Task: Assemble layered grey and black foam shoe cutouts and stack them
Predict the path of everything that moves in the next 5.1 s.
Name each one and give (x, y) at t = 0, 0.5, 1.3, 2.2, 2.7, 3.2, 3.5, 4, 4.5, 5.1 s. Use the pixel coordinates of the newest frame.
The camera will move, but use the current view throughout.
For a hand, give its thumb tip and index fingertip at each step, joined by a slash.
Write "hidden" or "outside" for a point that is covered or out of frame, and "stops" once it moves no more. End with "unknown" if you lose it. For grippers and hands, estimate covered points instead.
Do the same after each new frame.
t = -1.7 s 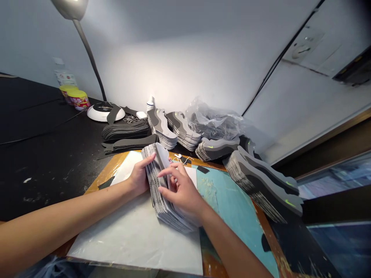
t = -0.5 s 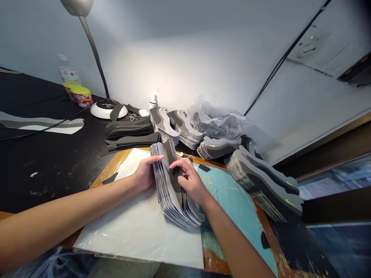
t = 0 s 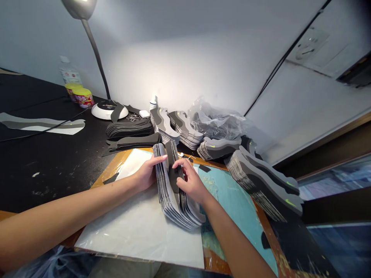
right hand: (179, 180)/(174, 170) (171, 179)/(167, 177) (173, 180)/(169, 171) (175, 177)/(174, 160) (173, 180)/(174, 160) (169, 181)/(170, 169) (163, 186)/(172, 163) (165, 184)/(171, 164) (166, 186)/(170, 164) (164, 187)/(169, 164)

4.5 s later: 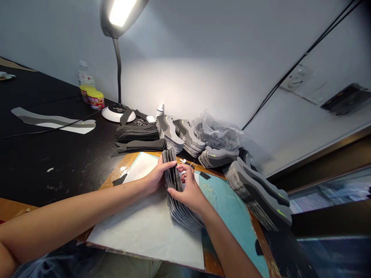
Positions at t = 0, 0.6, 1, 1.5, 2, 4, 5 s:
stack of grey foam shoe cutouts: (178, 193) (178, 194) (173, 186) (177, 172) (198, 199) (237, 203) (237, 203)
grey and white shoe cutout with green logo: (54, 122) (54, 122) (54, 122) (54, 122) (54, 122) hidden (119, 168)
left hand: (178, 163)/(173, 159) (178, 163)/(173, 159) (176, 162)/(176, 159) (182, 180)/(182, 135) (192, 148)/(195, 128) unknown
right hand: (172, 189)/(177, 169) (171, 190)/(176, 169) (170, 185)/(187, 166) (172, 202)/(193, 168) (203, 232)/(185, 198) (196, 182)/(194, 170) (195, 181)/(189, 180)

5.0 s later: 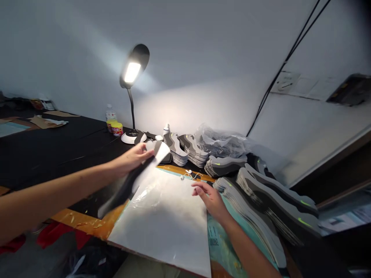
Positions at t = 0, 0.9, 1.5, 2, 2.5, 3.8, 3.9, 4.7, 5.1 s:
grey and white shoe cutout with green logo: (133, 179) (176, 191) (175, 188) (159, 162) (167, 223) (171, 209) (171, 208) (167, 201) (167, 186)
black foam strip: (149, 158) (149, 158) (149, 158) (149, 158) (149, 158) (149, 158) (149, 158) (156, 157) (155, 175)
left hand: (156, 149)/(152, 150) (170, 184)/(171, 179) (170, 185)/(170, 180) (159, 131)/(160, 135) (199, 206)/(203, 217) unknown
right hand: (196, 187)/(191, 187) (184, 178)/(183, 172) (185, 174)/(185, 174) (192, 169)/(194, 168) (197, 166)/(196, 166) (192, 180)/(188, 176) (193, 178)/(190, 175) (191, 227)/(181, 193) (177, 204)/(179, 183)

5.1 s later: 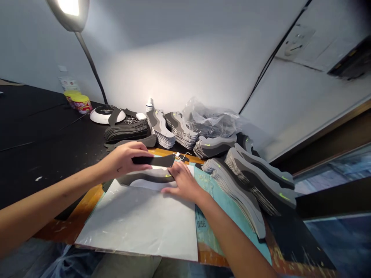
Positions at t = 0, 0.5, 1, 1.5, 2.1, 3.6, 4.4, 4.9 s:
grey and white shoe cutout with green logo: (145, 178) (143, 170) stops
black foam strip: (130, 164) (143, 179) (147, 179) (150, 177) (152, 176) (154, 176) (153, 176) (151, 176)
left hand: (150, 165)/(153, 156) (155, 185)/(158, 178) (152, 186)/(158, 179) (153, 187)/(159, 180) stops
right hand: (161, 192)/(164, 169) (172, 176)/(173, 178) (171, 181)/(172, 180) (171, 182)/(172, 181) (171, 183)/(172, 181) (176, 177)/(179, 176) (171, 182)/(175, 181) (170, 192)/(168, 182)

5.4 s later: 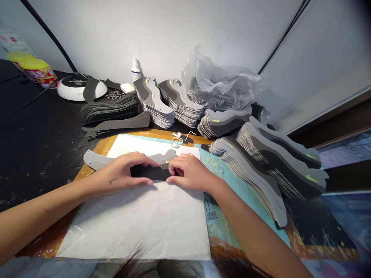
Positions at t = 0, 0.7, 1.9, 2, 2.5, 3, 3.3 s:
grey and white shoe cutout with green logo: (133, 163) (133, 164) (139, 167) stops
black foam strip: (138, 171) (137, 172) (142, 178) stops
left hand: (153, 181)/(159, 166) (150, 175)/(156, 170) (149, 174)/(155, 170) (149, 174)/(155, 169) (149, 173)/(156, 161) (148, 173)/(153, 166) (144, 178)/(152, 169)
right hand: (168, 181)/(176, 176) (160, 179)/(173, 178) (171, 173)/(184, 177) (169, 170)/(183, 178) (160, 178)/(170, 180) stops

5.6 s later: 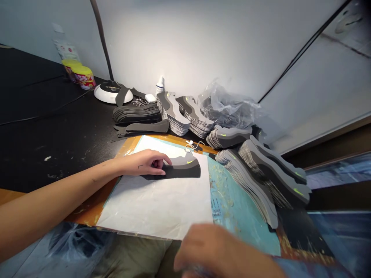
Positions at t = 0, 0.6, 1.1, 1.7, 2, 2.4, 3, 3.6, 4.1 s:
grey and white shoe cutout with green logo: (161, 164) (161, 164) (161, 165) (162, 163) (160, 156) stops
left hand: (166, 173)/(171, 167) (167, 169)/(172, 165) (163, 173)/(172, 170) (163, 180)/(174, 173) (160, 171)/(173, 165) (167, 171)/(177, 167) (165, 169)/(180, 167) (166, 169)/(179, 166) (165, 169)/(178, 172)
right hand: (177, 242)/(180, 241) (176, 173)/(180, 172) (173, 172)/(180, 174) (186, 173)/(186, 170) (183, 178)/(179, 167) (183, 176)/(186, 169) (185, 163)/(189, 164) (187, 162)/(192, 164) (187, 169)/(193, 169)

